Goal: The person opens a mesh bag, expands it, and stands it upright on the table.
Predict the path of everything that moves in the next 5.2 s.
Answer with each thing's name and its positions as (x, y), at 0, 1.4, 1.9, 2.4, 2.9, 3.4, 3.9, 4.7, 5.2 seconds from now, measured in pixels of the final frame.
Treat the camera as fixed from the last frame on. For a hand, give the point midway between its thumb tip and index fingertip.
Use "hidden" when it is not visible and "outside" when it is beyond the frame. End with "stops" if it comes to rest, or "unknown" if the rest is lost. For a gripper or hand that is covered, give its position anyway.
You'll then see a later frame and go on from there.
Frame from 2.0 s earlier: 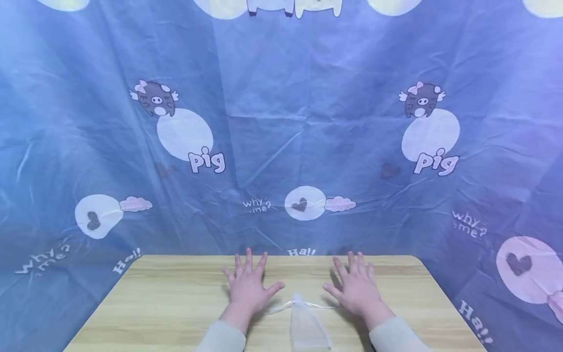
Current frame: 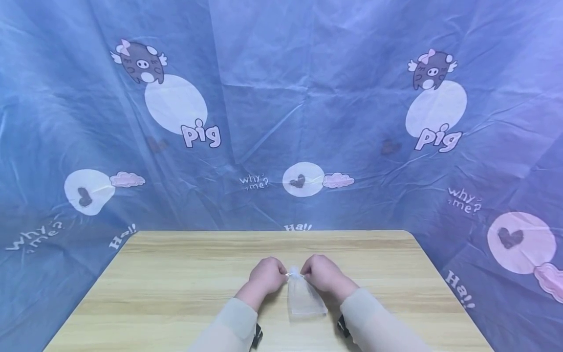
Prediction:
white mesh drawstring bag: (304, 297) (301, 293) (296, 294) (295, 291) (292, 290) (295, 287) stops
left hand: (292, 280) (299, 269) stops
right hand: (310, 280) (313, 271) (312, 272) (310, 264) (308, 265) (308, 264) (313, 262) (317, 267) (310, 269)

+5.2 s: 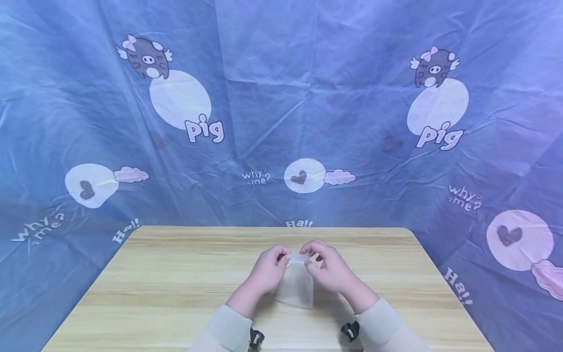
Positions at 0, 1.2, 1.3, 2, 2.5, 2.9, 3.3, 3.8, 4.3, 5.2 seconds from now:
white mesh drawstring bag: (296, 283) (297, 285) (297, 285) (303, 283) (301, 282) (296, 287) (291, 286) (295, 290) (300, 297) (303, 299)
left hand: (296, 261) (294, 259) (294, 260) (292, 259) (298, 259) (299, 260) (296, 259) (292, 262) (311, 276) (303, 281)
right hand: (310, 262) (311, 261) (313, 261) (322, 261) (314, 261) (310, 273) (311, 278) (317, 280) stops

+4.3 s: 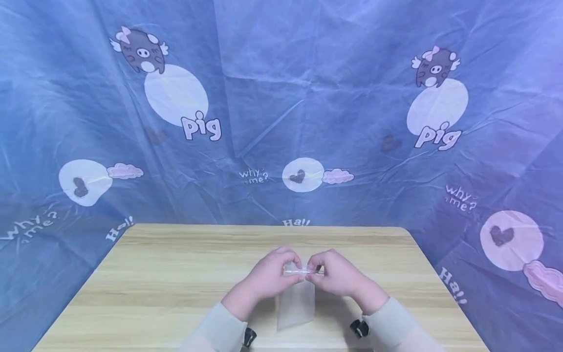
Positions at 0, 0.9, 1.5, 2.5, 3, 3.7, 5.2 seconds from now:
white mesh drawstring bag: (296, 298) (300, 301) (304, 300) (300, 297) (298, 283) (299, 273) (306, 268)
left hand: (308, 277) (300, 282) (307, 283) (303, 269) (300, 263) (294, 258) (307, 274)
right hand: (313, 282) (315, 280) (317, 283) (319, 280) (320, 261) (322, 256) (322, 263)

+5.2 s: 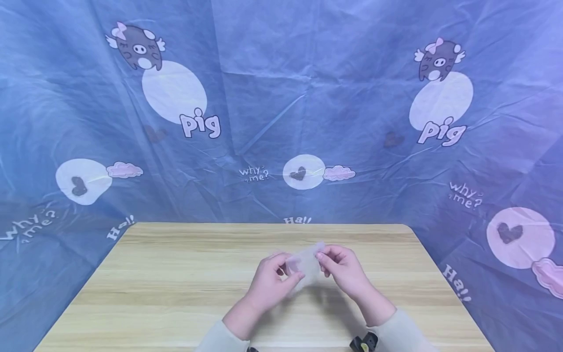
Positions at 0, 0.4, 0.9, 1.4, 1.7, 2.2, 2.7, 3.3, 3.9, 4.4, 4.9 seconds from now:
white mesh drawstring bag: (306, 266) (304, 272) (306, 274) (309, 273) (310, 274) (307, 275) (306, 277) (304, 277) (302, 277) (297, 278) (294, 274)
left hand: (306, 273) (306, 268) (313, 265) (304, 263) (306, 262) (314, 261) (311, 265) (302, 264) (298, 262) (299, 264) (286, 260)
right hand: (323, 261) (313, 263) (310, 263) (314, 263) (317, 260) (314, 261) (313, 266) (315, 264) (320, 263) (310, 274) (317, 274)

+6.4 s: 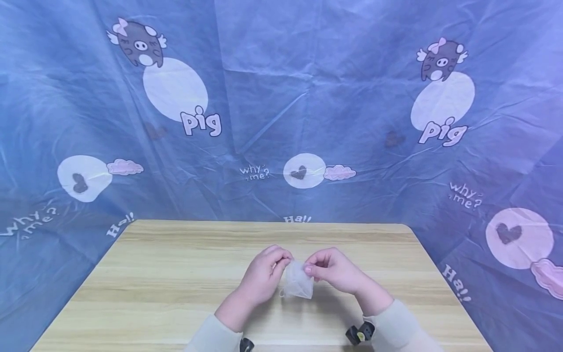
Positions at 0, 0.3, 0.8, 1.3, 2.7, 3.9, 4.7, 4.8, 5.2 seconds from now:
white mesh drawstring bag: (297, 280) (300, 272) (304, 266) (305, 260) (304, 250) (301, 253) (298, 248) (299, 247) (303, 251)
left hand: (295, 260) (293, 261) (306, 264) (301, 266) (297, 267) (294, 267) stops
right hand: (311, 274) (315, 268) (315, 264) (315, 264) (317, 263) (321, 263) (320, 257) stops

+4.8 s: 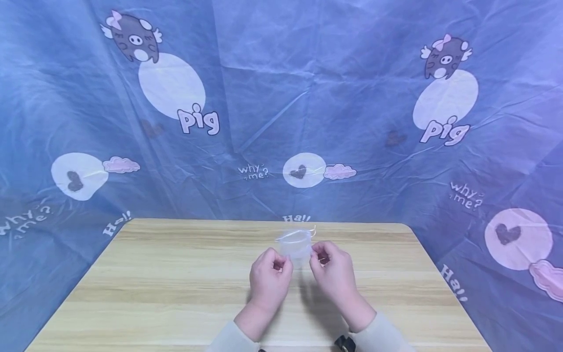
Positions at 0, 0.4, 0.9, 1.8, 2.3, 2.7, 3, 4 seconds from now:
right hand: (319, 256) (319, 260) (322, 258) (320, 258) (321, 264) (319, 259) (321, 262) (323, 236)

